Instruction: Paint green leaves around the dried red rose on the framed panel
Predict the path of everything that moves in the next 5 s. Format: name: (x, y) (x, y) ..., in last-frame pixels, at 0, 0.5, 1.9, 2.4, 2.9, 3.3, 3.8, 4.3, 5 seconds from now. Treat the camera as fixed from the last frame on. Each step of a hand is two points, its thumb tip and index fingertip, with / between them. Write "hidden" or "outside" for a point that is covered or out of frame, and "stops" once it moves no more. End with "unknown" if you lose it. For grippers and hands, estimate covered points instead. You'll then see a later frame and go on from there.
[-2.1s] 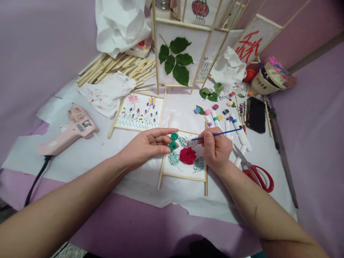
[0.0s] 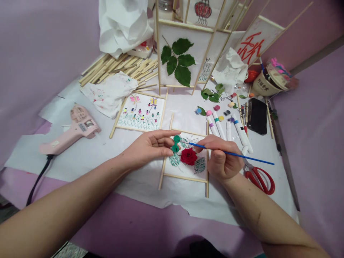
blue paintbrush: (227, 153) (232, 134) (214, 135) (214, 135) (215, 135) (214, 135) (217, 136) stops
right hand: (214, 153)/(204, 148) (213, 134)/(209, 133) (202, 136)/(200, 139) stops

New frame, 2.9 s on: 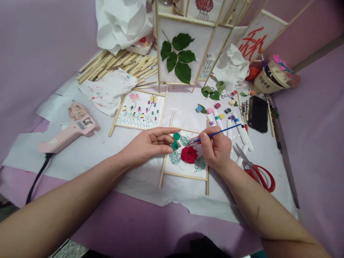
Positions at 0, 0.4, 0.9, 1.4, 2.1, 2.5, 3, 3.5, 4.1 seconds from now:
blue paintbrush: (216, 133) (215, 133) (218, 134) (218, 134) (218, 134) (218, 134) (215, 133) (233, 141) (228, 158)
right hand: (202, 135)/(200, 138) (202, 135)/(199, 138) (203, 135)/(200, 138) (202, 136)/(200, 138) (202, 135)/(200, 139) (203, 134)/(202, 138) (202, 135)/(200, 139) (211, 139)/(208, 138) (204, 153)/(200, 153)

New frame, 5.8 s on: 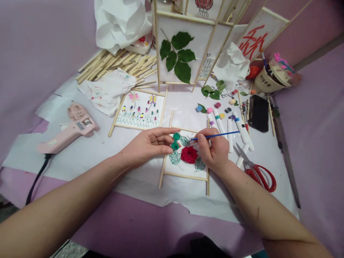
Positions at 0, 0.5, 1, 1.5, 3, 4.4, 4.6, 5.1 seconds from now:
blue paintbrush: (214, 135) (215, 136) (214, 135) (214, 135) (211, 137) (213, 136) (212, 135) (223, 139)

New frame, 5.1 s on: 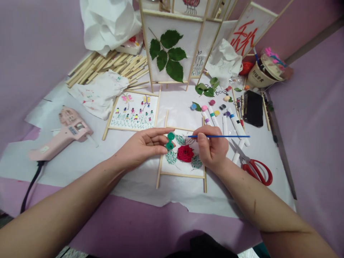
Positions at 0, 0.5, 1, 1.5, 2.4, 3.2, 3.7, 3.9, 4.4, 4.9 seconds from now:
blue paintbrush: (217, 136) (227, 159) (231, 154) (211, 132) (208, 132) stops
right hand: (200, 135)/(195, 136) (201, 154)/(199, 155) (208, 149)/(203, 149) (196, 132)/(192, 135) (194, 132)/(191, 135) (194, 133)/(191, 135) (194, 133)/(191, 136) (196, 132)/(192, 135) (197, 133)/(193, 138) (196, 133)/(193, 139)

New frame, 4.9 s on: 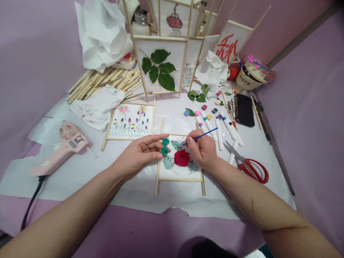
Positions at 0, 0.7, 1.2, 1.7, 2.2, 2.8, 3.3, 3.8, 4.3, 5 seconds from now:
blue paintbrush: (200, 136) (206, 132) (200, 132) (199, 133) (220, 135) hidden (243, 133) (237, 148) (224, 146) (222, 136)
small green paint pot with flip lid: (165, 148) (164, 147) (164, 148) (163, 147) (163, 147) (168, 130) (176, 132) (177, 139) (177, 139) (171, 130)
left hand: (166, 156)/(167, 137) (166, 156)/(167, 137) (166, 156)/(166, 137) (165, 156)/(166, 136) (165, 155)/(166, 136) (171, 143)/(172, 118) (177, 141)/(177, 122) (177, 148)/(180, 127) (178, 149)/(180, 128) (171, 137)/(172, 119)
right hand: (189, 138)/(187, 144) (196, 134)/(193, 141) (191, 134)/(190, 139) (191, 135)/(190, 140) (208, 134)/(201, 135) unknown

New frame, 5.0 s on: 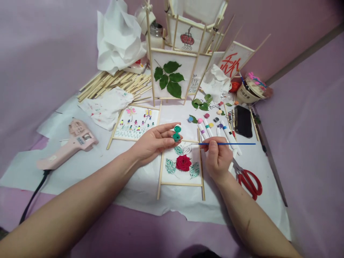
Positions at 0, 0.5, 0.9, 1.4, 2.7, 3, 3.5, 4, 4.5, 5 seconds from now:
blue paintbrush: (223, 144) (217, 142) (216, 143) (237, 152) (223, 151) (226, 154) (223, 145) (215, 145) (213, 145) (212, 146)
left hand: (177, 141)/(179, 125) (178, 140)/(180, 125) (178, 141)/(179, 126) (177, 142)/(179, 126) (178, 150)/(182, 129) (177, 150)/(181, 129) (177, 144)/(179, 126) stops
right hand: (211, 142)/(204, 146) (207, 142)/(200, 145) (204, 142)/(198, 145) (221, 147)/(214, 142) (209, 146)/(198, 143) (211, 148)/(201, 144) (213, 143)/(205, 146) (204, 143)/(198, 147) (202, 143)/(197, 147) (200, 145)/(195, 149)

